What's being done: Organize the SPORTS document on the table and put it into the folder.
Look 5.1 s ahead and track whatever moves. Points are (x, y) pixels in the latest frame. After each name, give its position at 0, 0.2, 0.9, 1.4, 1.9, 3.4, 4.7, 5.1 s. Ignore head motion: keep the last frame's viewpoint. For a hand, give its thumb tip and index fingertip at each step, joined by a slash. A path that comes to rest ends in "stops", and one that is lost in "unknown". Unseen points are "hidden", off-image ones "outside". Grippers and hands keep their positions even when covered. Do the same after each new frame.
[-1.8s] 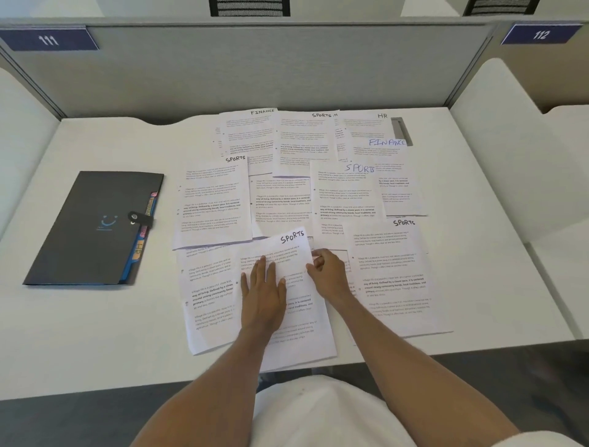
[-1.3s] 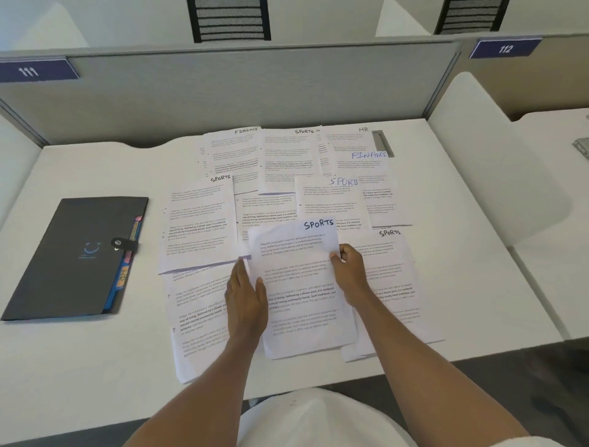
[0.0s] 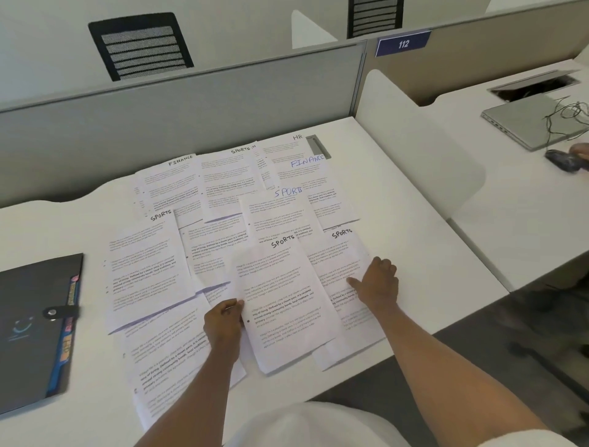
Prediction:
white SPORTS sheet, black heading: (283, 301) (284, 301) (283, 300) (261, 309) hidden hidden hidden hidden
white SPORTS sheet, black heading: (342, 286) (345, 286) (337, 249) (306, 254) (280, 296) (243, 273) (215, 302) hidden
white SPORTS sheet, blue heading: (279, 219) (279, 219) (279, 219) (279, 219) (279, 219) (272, 215) (255, 266) (241, 289)
left hand: (241, 303)/(239, 302) (241, 303)/(240, 303) (240, 303)/(241, 304) (237, 304)/(239, 302) (236, 302)/(237, 298) (208, 288)/(205, 285) (207, 294)/(211, 293) (217, 301)/(220, 297)
right hand: (349, 278)/(376, 265) (356, 277)/(377, 266) (366, 220)/(362, 218) (337, 230)/(334, 229) (314, 272)/(308, 274) (303, 235)/(317, 218) (296, 258)/(292, 253) (291, 270)/(290, 263)

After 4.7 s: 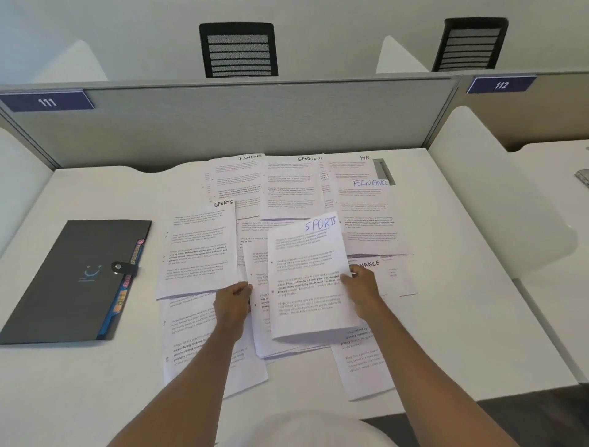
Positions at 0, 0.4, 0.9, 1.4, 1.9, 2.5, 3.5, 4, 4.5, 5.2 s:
white SPORTS sheet, blue heading: (313, 277) (292, 296) (291, 297) (278, 258) (258, 237) (265, 236) (320, 259) (333, 256) hidden hidden
white SPORTS sheet, black heading: (200, 249) (200, 249) (200, 249) (200, 249) (200, 249) (201, 247) (278, 267) (295, 272) (304, 264) (277, 269)
left hand: (249, 289)/(254, 289) (257, 298)/(261, 295) (256, 297)/(258, 291) (248, 271)/(247, 266) (234, 271)/(201, 261) (230, 276)/(210, 264) (286, 304)/(291, 290) (321, 319)/(312, 300) (268, 267)/(255, 257) (243, 275)/(245, 270)
right hand: (342, 277)/(339, 271) (334, 288)/(334, 280) (331, 285)/(342, 272) (325, 272)/(321, 269) (325, 275)/(322, 272) (325, 278)/(322, 277) (326, 283)/(323, 285) (329, 273)/(322, 281) (337, 279)/(334, 270) (316, 222)/(320, 220)

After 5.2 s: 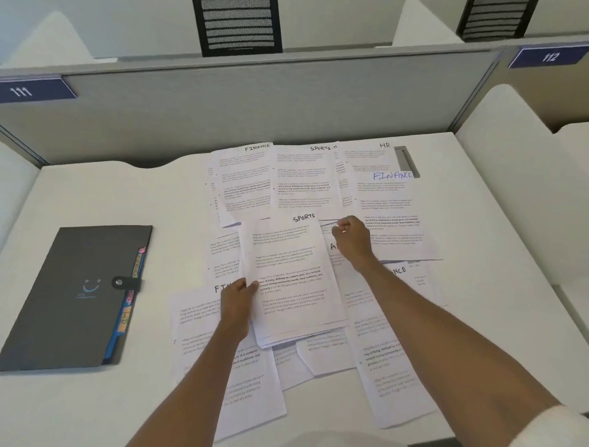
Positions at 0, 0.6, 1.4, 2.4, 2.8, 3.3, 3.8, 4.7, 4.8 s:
white SPORTS sheet, black heading: (306, 180) (306, 180) (313, 158) (292, 278) (290, 277) (298, 274) (320, 275) (328, 271) (328, 272)
left hand: (257, 287)/(259, 282) (257, 286)/(259, 280) (258, 285)/(258, 280) (256, 279)/(260, 287) (258, 286)/(257, 277) (259, 287)/(258, 277) (285, 291)/(284, 273) (307, 294)/(300, 283) (307, 295)/(300, 284)
right hand: (337, 227)/(340, 224) (324, 211)/(344, 199) (339, 196)/(339, 190) (338, 296)/(340, 290) (333, 300)/(337, 291) (337, 273)/(345, 270) (347, 274)/(345, 261) (346, 286)/(346, 275) (345, 285)/(346, 273)

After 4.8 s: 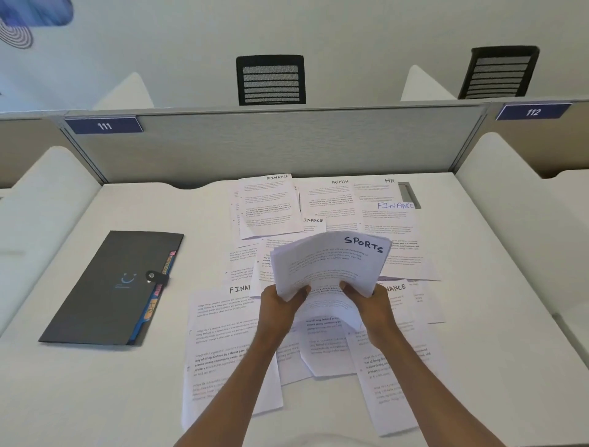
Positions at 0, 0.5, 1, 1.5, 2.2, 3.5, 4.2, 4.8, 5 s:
white SPORTS sheet, black heading: (329, 276) (318, 271) (288, 283) (232, 298) (207, 302) (156, 268) (137, 268) (134, 274) (131, 273)
dark gray smiley folder: (115, 287) (115, 287) (115, 287) (115, 287) (115, 285) (94, 281) (92, 280) (89, 279) (84, 279)
left hand: (309, 290)/(303, 279) (304, 289)/(300, 281) (263, 308)/(263, 301) (139, 304)/(127, 295) (147, 305)/(126, 287) (91, 283)/(92, 299) (96, 280)/(96, 296) (96, 280)/(99, 291) (87, 281)/(89, 296)
right hand: (342, 285)/(344, 276) (337, 279)/(338, 271) (314, 286)/(309, 280) (259, 302)/(255, 297) (229, 308)/(227, 303) (182, 263)/(182, 262) (149, 278)/(149, 274) (137, 286)/(146, 280) (142, 286)/(148, 281)

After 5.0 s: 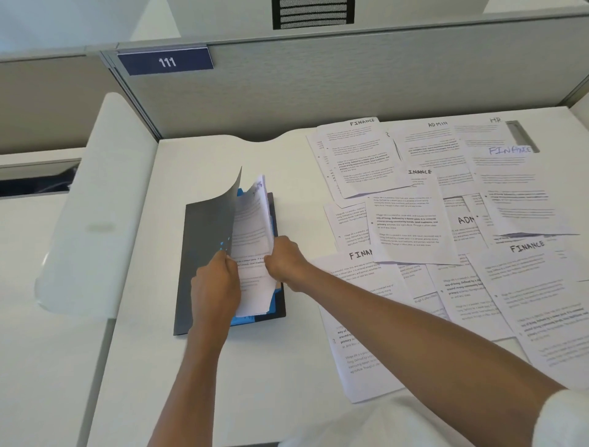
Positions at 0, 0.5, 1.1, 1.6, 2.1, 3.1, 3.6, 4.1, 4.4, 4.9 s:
white SPORTS sheet, black heading: (252, 244) (251, 242) (260, 227) (272, 221) (265, 224) (248, 234) (256, 232) (264, 236) (272, 222) (272, 222)
dark gray smiley folder: (209, 255) (209, 253) (207, 250) (208, 248) (208, 248) (217, 246) (222, 247) (225, 256) stops
left hand: (222, 258)/(227, 275) (222, 257)/(227, 273) (224, 254)/(228, 264) (219, 254)/(223, 265) (216, 253)/(222, 268) (224, 253)/(227, 261) (233, 250)/(238, 261) (253, 258)/(251, 262) (260, 273)/(258, 269) (270, 275)/(266, 280)
right hand: (269, 259)/(269, 252) (270, 255)/(271, 248) (283, 235)/(279, 230) (307, 219)/(304, 220) (294, 222)/(287, 217) (261, 253)/(263, 242) (254, 243)/(262, 241) (271, 253)/(276, 242) (271, 277)/(266, 268) (288, 286)/(282, 280)

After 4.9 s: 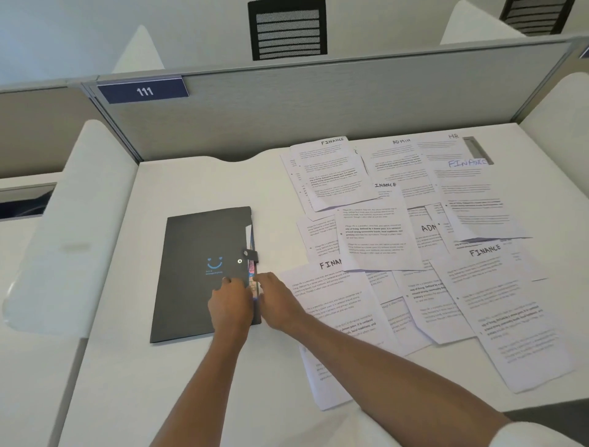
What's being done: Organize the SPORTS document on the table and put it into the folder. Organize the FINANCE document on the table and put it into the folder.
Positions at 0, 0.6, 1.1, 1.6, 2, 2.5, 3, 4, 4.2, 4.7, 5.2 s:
white FINANCE sheet, black heading: (376, 228) (376, 228) (376, 228) (377, 227) (376, 226) (423, 203) (396, 194) (335, 237) stops
white FINANCE sheet, black heading: (333, 173) (333, 173) (333, 173) (333, 173) (333, 173) (333, 173) (333, 173) (333, 173) (333, 173) (331, 165) (334, 160)
left hand: (243, 287)/(239, 292) (272, 297)/(266, 279) (367, 286)/(363, 267) (400, 281)/(385, 258) (399, 279)/(384, 259) (398, 272)/(386, 251) (363, 228)/(354, 227) (311, 259)/(310, 260) (312, 258)/(313, 258) stops
right hand: (259, 296)/(254, 291) (342, 276)/(338, 273) (407, 264)/(405, 261) (410, 240)/(417, 231) (414, 237)/(417, 233) (471, 218)/(465, 218) (447, 214)/(442, 215) (362, 188)/(375, 181) (356, 192)/(371, 181) (363, 196)/(372, 186) (365, 168)/(372, 171)

